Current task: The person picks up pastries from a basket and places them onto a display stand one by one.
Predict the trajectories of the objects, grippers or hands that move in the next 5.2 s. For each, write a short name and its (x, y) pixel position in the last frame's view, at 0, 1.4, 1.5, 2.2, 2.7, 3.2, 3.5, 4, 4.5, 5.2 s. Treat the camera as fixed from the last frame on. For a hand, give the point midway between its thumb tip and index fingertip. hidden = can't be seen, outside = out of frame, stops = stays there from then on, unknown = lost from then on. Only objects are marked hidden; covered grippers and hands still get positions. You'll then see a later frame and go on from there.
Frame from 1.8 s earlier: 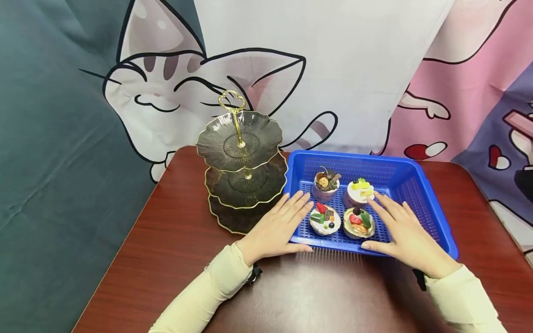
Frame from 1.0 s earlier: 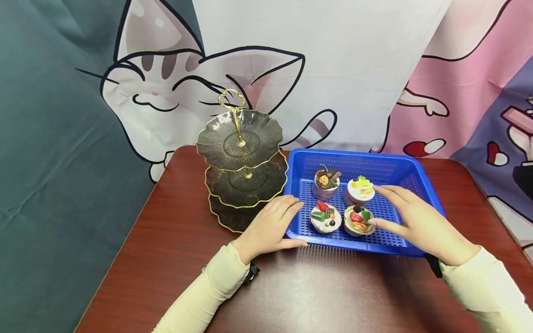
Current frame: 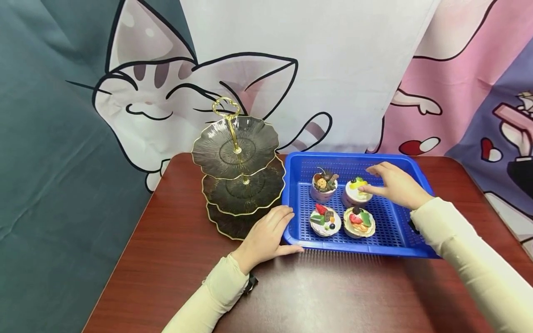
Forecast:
white cream cake with yellow fruit topping: (356, 192) (356, 191) (357, 191) (361, 188) (362, 181) (359, 171) (357, 165) (350, 157) (342, 148) (320, 133)
right hand: (364, 181) (358, 192) (359, 192) (365, 186) (367, 179) (366, 168) (364, 162) (356, 154) (350, 144) (326, 127)

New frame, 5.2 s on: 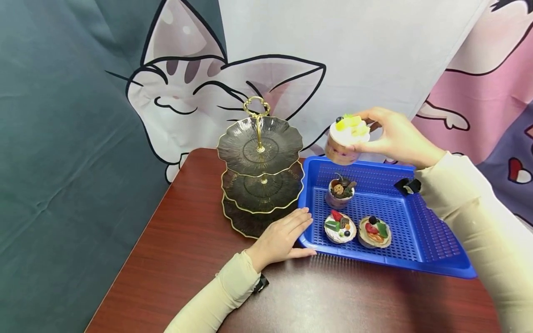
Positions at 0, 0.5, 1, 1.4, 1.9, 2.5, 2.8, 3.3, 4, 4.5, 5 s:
white cream cake with yellow fruit topping: (347, 138) (326, 123) (301, 111) (281, 110) (269, 115) (264, 117) stops
right hand: (351, 133) (330, 117) (303, 105) (281, 107) (267, 112) (263, 113) (264, 113) (266, 112) (280, 109) (296, 112) (313, 126)

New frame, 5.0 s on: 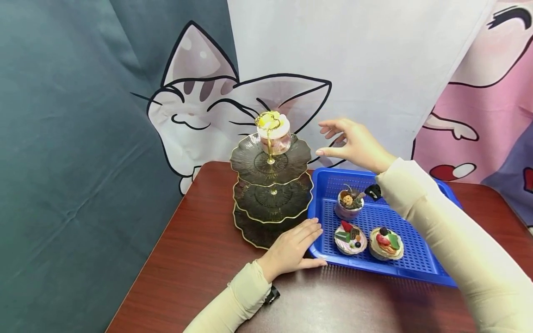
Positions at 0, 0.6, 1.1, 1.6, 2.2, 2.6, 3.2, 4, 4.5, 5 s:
right hand: (319, 138) (340, 166) (353, 177) (357, 185) (357, 192) (356, 196) (353, 201) (352, 201) (354, 200) (357, 195)

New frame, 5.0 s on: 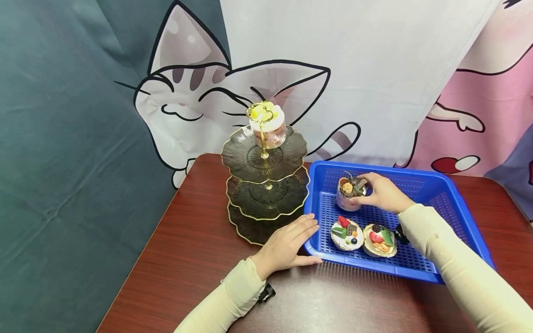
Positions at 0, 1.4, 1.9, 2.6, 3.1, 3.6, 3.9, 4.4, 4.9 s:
chocolate-topped cake with cookie: (351, 192) (352, 184) (353, 181) (350, 173) (343, 166) (335, 158) (330, 150) (319, 141) (298, 140)
right hand: (355, 190) (357, 181) (357, 177) (356, 168) (350, 161) (341, 152) (335, 144) (325, 136) (303, 137)

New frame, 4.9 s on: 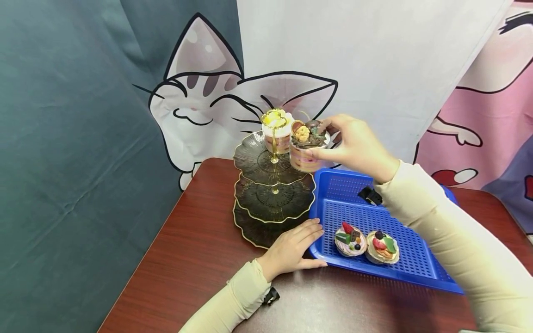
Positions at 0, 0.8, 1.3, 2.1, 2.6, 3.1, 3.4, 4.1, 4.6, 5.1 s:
chocolate-topped cake with cookie: (309, 145) (294, 149) stops
right hand: (314, 143) (296, 147) (294, 150) (295, 149) (306, 148) (318, 154) (324, 161) (338, 181) (345, 191) (359, 205)

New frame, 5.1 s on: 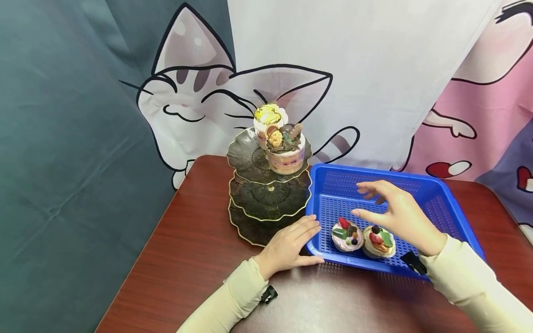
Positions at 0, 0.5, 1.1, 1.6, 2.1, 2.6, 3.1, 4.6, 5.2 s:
cream cupcake with strawberry, dark berry and leaf: (379, 241) (379, 241) (379, 241) (379, 241) (379, 241) (379, 241) (379, 241) (381, 237) (388, 231)
right hand: (355, 201) (370, 212) (385, 220) (387, 230) (382, 234) (378, 237) (376, 240) (382, 237) (389, 229)

